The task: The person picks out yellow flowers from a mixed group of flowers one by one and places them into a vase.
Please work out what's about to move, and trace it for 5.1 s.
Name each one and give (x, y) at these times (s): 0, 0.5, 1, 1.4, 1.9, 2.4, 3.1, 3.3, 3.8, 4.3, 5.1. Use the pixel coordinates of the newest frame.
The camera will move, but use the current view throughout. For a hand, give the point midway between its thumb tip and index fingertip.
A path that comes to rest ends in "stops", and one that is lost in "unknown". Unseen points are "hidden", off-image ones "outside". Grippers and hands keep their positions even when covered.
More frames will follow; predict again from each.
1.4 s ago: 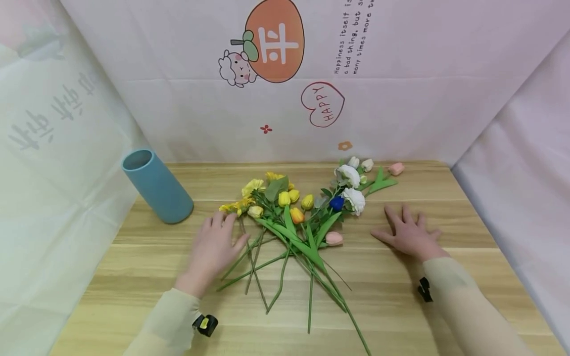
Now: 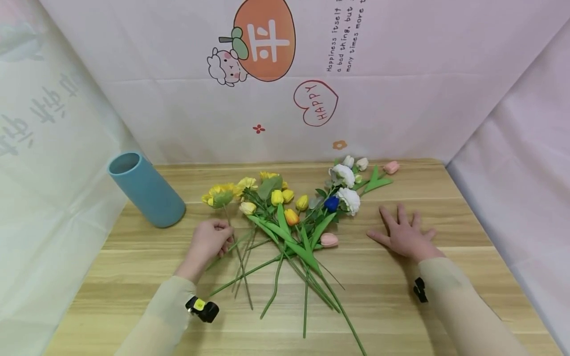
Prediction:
yellow sunflower: (229, 223) (214, 196) (216, 177) (224, 163) (141, 123) (92, 114) (112, 158) (126, 155) stops
left hand: (239, 228) (226, 205) (219, 190) (208, 170) (141, 138) (98, 138) (123, 165) (131, 178) (222, 227) (262, 267) (244, 258)

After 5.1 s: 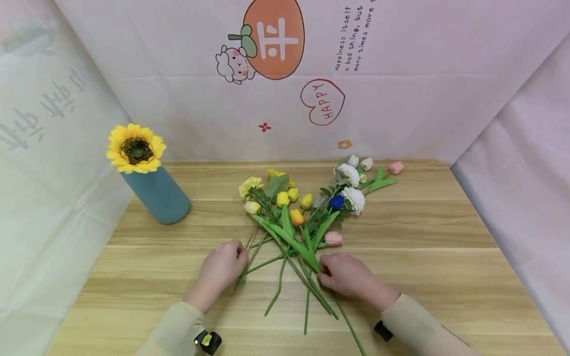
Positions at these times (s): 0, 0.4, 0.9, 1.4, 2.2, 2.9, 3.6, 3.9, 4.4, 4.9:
yellow sunflower with leaves: (270, 199) (267, 195) (268, 194) (266, 193) (254, 191) (254, 190) (245, 188) (245, 184) (248, 180) (250, 178)
yellow carnation: (271, 213) (271, 213) (271, 213) (271, 213) (271, 213) (271, 213) (271, 213) (271, 213) (271, 213) (263, 193)
yellow tulip: (295, 240) (295, 240) (294, 234) (293, 234) (290, 232) (289, 232) (308, 227) (298, 230) stops
cream tulip with long stem: (309, 257) (308, 253) (311, 252) (304, 245) (316, 252) (313, 223) stops
left hand: (249, 255) (245, 251) (252, 250) (249, 251) (244, 248) (243, 247) (237, 245) (236, 244) (239, 242) (240, 241)
right hand: (328, 276) (325, 269) (310, 281) (312, 266) (326, 253) (320, 261) (334, 256) (328, 243) (303, 237) (302, 235)

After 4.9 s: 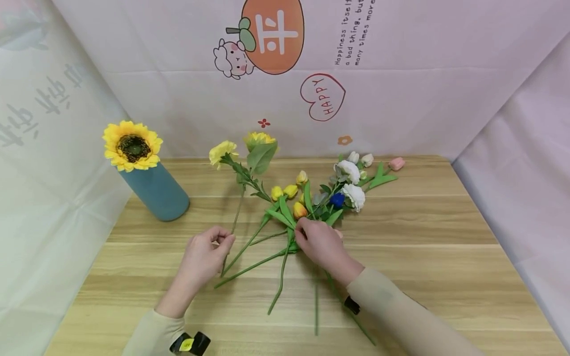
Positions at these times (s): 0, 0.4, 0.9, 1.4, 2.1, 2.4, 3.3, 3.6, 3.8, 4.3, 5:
yellow sunflower with leaves: (249, 175) (233, 175) (232, 136) (187, 108) (99, 66) (138, 124) (107, 142) stops
yellow carnation: (262, 191) (296, 181) (300, 196) (299, 195) (299, 195) (299, 195) (299, 195) (299, 195) (299, 195) (299, 195) (294, 192)
left hand: (240, 239) (223, 233) (188, 190) (151, 150) (124, 152) (131, 158) (152, 184) (214, 202) (251, 215) (305, 230) (305, 227)
right hand: (302, 233) (312, 231) (317, 244) (319, 245) (320, 248) (320, 247) (324, 239) (346, 225) (360, 224) (366, 232) unknown

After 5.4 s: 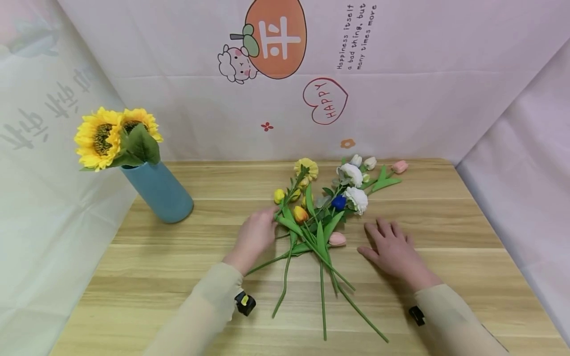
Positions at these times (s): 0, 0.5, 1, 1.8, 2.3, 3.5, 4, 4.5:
yellow carnation: (288, 197) (269, 197) (255, 184) (228, 158) (201, 130) (95, 137) (80, 152) (80, 152)
left hand: (284, 219) (251, 217) unknown

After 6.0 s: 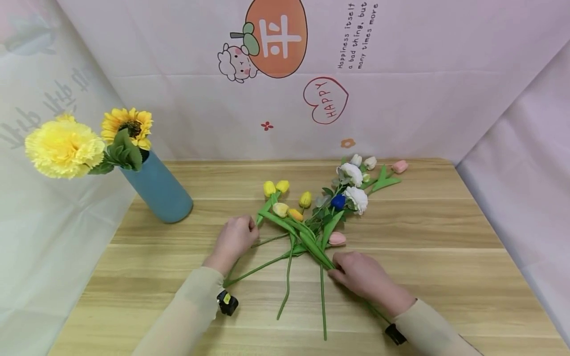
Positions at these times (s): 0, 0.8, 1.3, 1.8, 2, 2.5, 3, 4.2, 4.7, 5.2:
yellow tulip: (259, 221) (258, 221) (258, 221) (258, 221) (258, 222) (255, 219) (250, 216) (215, 180) (210, 160) (177, 134)
yellow tulip: (295, 228) (295, 228) (295, 228) (295, 228) (295, 234) (293, 229) (299, 217) (318, 227) stops
cream tulip with long stem: (324, 258) (339, 240) stops
left hand: (258, 232) (256, 232) (256, 233) (256, 233) (256, 232) (255, 231) (251, 229) (209, 189) (198, 162) (170, 142)
right hand: (339, 274) (348, 254) (350, 248) (339, 260) (337, 267) (340, 262) (345, 252) (355, 249) (361, 242) (364, 245)

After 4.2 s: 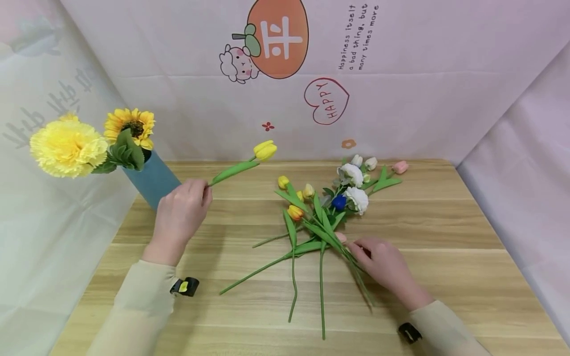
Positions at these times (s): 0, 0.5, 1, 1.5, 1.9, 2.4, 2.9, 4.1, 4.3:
yellow tulip: (216, 180) (211, 160) (179, 134) (156, 140) (137, 146) (129, 153) stops
yellow tulip: (318, 227) (319, 228) (319, 228) (319, 228) (319, 228) (319, 228) (310, 230) (301, 224) (301, 224)
left hand: (211, 189) (200, 161) (172, 142) (152, 151) (144, 165) (197, 196) (244, 221) (308, 231) (312, 239)
right hand: (356, 249) (361, 242) (364, 245) (361, 248) (359, 250) (354, 259) (332, 266) (344, 245) (352, 242)

